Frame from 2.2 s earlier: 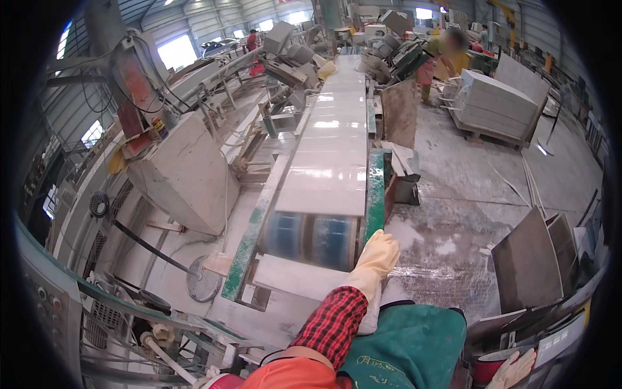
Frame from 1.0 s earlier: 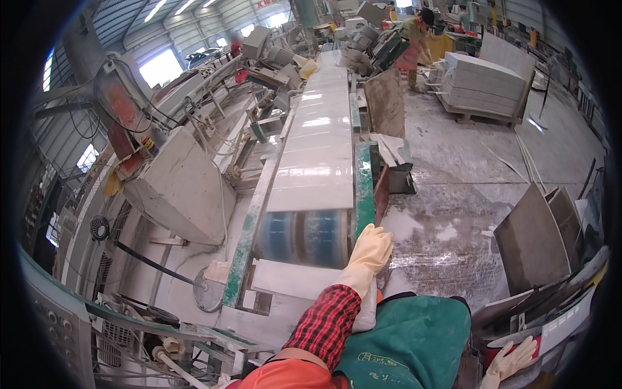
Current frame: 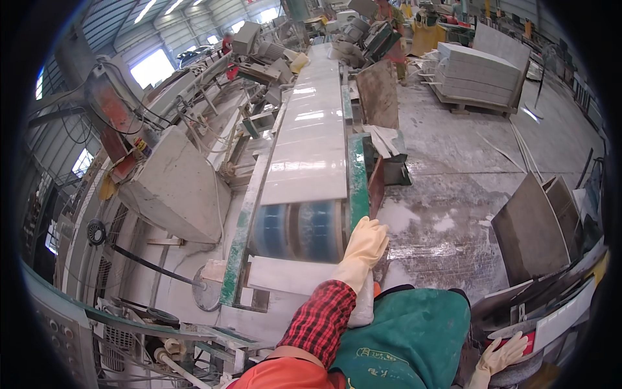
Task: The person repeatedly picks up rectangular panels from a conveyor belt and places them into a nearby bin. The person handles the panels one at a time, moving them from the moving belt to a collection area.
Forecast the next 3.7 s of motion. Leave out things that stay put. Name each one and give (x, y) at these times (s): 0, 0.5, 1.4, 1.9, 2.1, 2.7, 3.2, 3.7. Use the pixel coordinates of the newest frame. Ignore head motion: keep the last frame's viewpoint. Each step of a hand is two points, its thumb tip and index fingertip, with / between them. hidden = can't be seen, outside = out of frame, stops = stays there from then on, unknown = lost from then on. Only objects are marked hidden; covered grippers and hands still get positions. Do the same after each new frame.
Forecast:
white rectangular stone panel: (565, 317) (563, 318) (564, 315) (570, 316) (555, 304) (329, 221) (302, 207) (304, 205)
left hand: (388, 237)/(387, 231) (387, 238)/(387, 230) (385, 236)/(384, 229) (391, 233)/(391, 223) (400, 226)/(401, 221) (319, 222)/(323, 214) (296, 212)/(298, 210) (298, 208)/(301, 207)
right hand: (505, 338)/(524, 332) (498, 340)/(517, 333) (534, 322)/(549, 327) (542, 335)/(555, 332) (536, 330)/(553, 313) (391, 242)/(374, 214) (514, 291)/(522, 273) (514, 310)/(522, 293)

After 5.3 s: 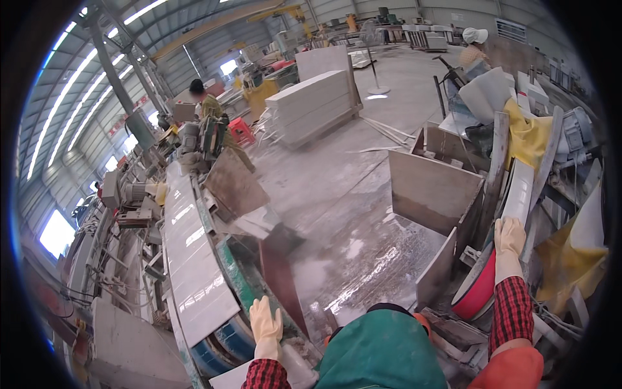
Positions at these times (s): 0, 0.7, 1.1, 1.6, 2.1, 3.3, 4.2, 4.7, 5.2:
white rectangular stone panel: (517, 197) (517, 224) (507, 248) (502, 256) (503, 262) (503, 328) (474, 295) (457, 261) (291, 299)
left hand: (277, 311)/(266, 298) (280, 309)/(269, 296) (279, 308)/(269, 295) (280, 308)/(271, 296) (462, 284)/(454, 268) (489, 322)/(489, 319) (464, 240)/(450, 224) (452, 298)/(441, 272) (279, 300)/(282, 294)
right hand: (499, 224)/(507, 220) (497, 240)/(508, 230) (483, 273)/(497, 261) (486, 259)/(500, 245) (492, 298)/(508, 281) (531, 279)/(531, 265) (487, 302)/(482, 287) (466, 266)/(458, 254) (377, 255)/(364, 248)

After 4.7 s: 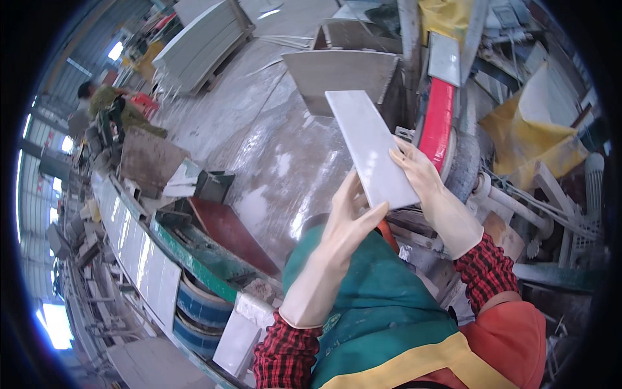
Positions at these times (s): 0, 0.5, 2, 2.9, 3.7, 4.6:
white rectangular stone panel: (371, 149) (219, 245) (187, 304) (187, 297) (189, 296) (171, 302)
white rectangular stone panel: (444, 58) (444, 58) (444, 58) (444, 58) (444, 58) (442, 76)
left hand: (381, 195)/(360, 166) (205, 260)/(207, 251) (189, 316)/(194, 314) (171, 321)/(170, 321) (170, 320)/(170, 320) (217, 261)/(204, 256)
right hand: (390, 152)/(376, 140) (268, 172)/(256, 169) (442, 134)/(439, 119) (429, 121)/(436, 108) (430, 133)/(437, 119) (427, 103)/(440, 90)

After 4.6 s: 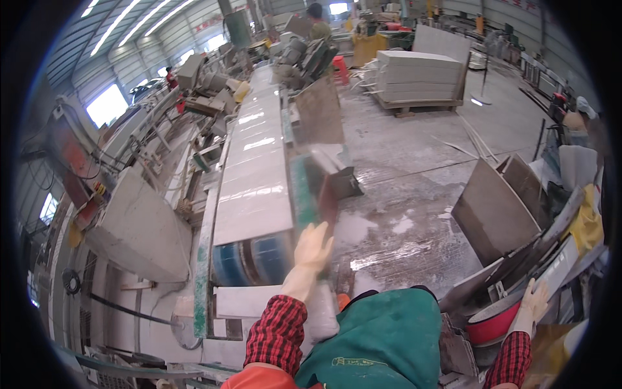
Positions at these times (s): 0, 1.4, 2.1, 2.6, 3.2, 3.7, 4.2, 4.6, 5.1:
white rectangular stone panel: (555, 273) (502, 220) (250, 249) (257, 243) (257, 241) (257, 238) (256, 235) (258, 235) (258, 230)
left hand: (331, 241)/(326, 227) (371, 226)/(370, 216) (246, 254)/(251, 250) (257, 245)/(259, 243) (254, 243)/(259, 241) (256, 243)/(259, 257) (243, 244)/(252, 249) (247, 244)/(254, 249) (282, 235)/(280, 236)
right hand: (534, 283)/(546, 281) (496, 264)/(508, 235) (379, 253)/(373, 230) (514, 275)/(518, 267) (501, 275)/(504, 267) (510, 275)/(512, 266) (526, 287)/(535, 279) (524, 293)/(533, 284) (538, 279)/(550, 269)

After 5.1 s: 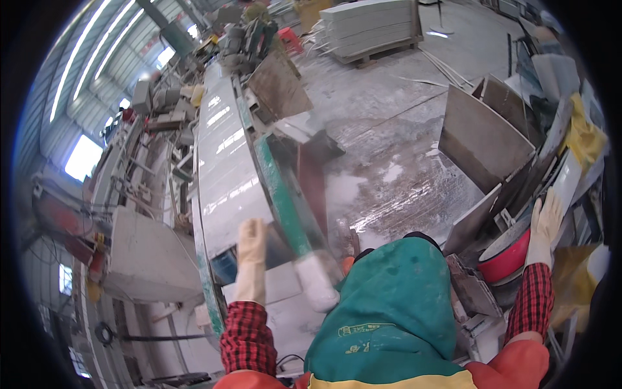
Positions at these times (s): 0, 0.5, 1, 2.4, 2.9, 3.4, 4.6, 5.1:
left hand: (261, 221)/(261, 223) (305, 218)/(297, 204) stops
right hand: (543, 200)/(553, 188) (550, 193)/(555, 197) (551, 190)/(560, 187) (546, 200)/(556, 193) (545, 203)/(554, 196) (544, 205)/(553, 199) (538, 213)/(547, 207) (535, 216)/(545, 209)

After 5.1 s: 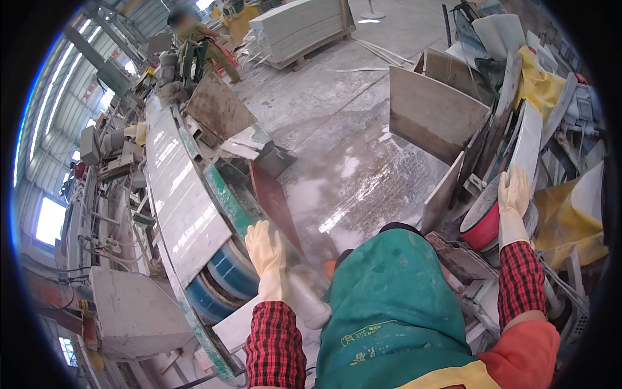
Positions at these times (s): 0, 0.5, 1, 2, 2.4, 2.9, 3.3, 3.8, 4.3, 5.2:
white rectangular stone panel: (528, 146) (527, 149) (526, 154) (525, 146) (270, 205) (212, 272) (213, 264) (211, 262) (204, 258) (208, 254)
left hand: (276, 234)/(266, 223) (276, 233)/(267, 222) (277, 232)/(269, 222) (278, 232)/(273, 225) (277, 216)/(283, 201) (212, 282)/(215, 275) (214, 270)/(219, 266) (210, 267)/(221, 272) (217, 258)/(216, 263) (274, 234)/(263, 223)
right hand: (507, 174)/(515, 165) (505, 179)/(513, 170) (502, 185)/(510, 174) (513, 154)/(516, 149) (337, 228)/(307, 199) (340, 210)/(324, 191) (508, 169)/(512, 155) (511, 177)/(518, 167) (512, 161)/(519, 150) (517, 142)/(523, 144)

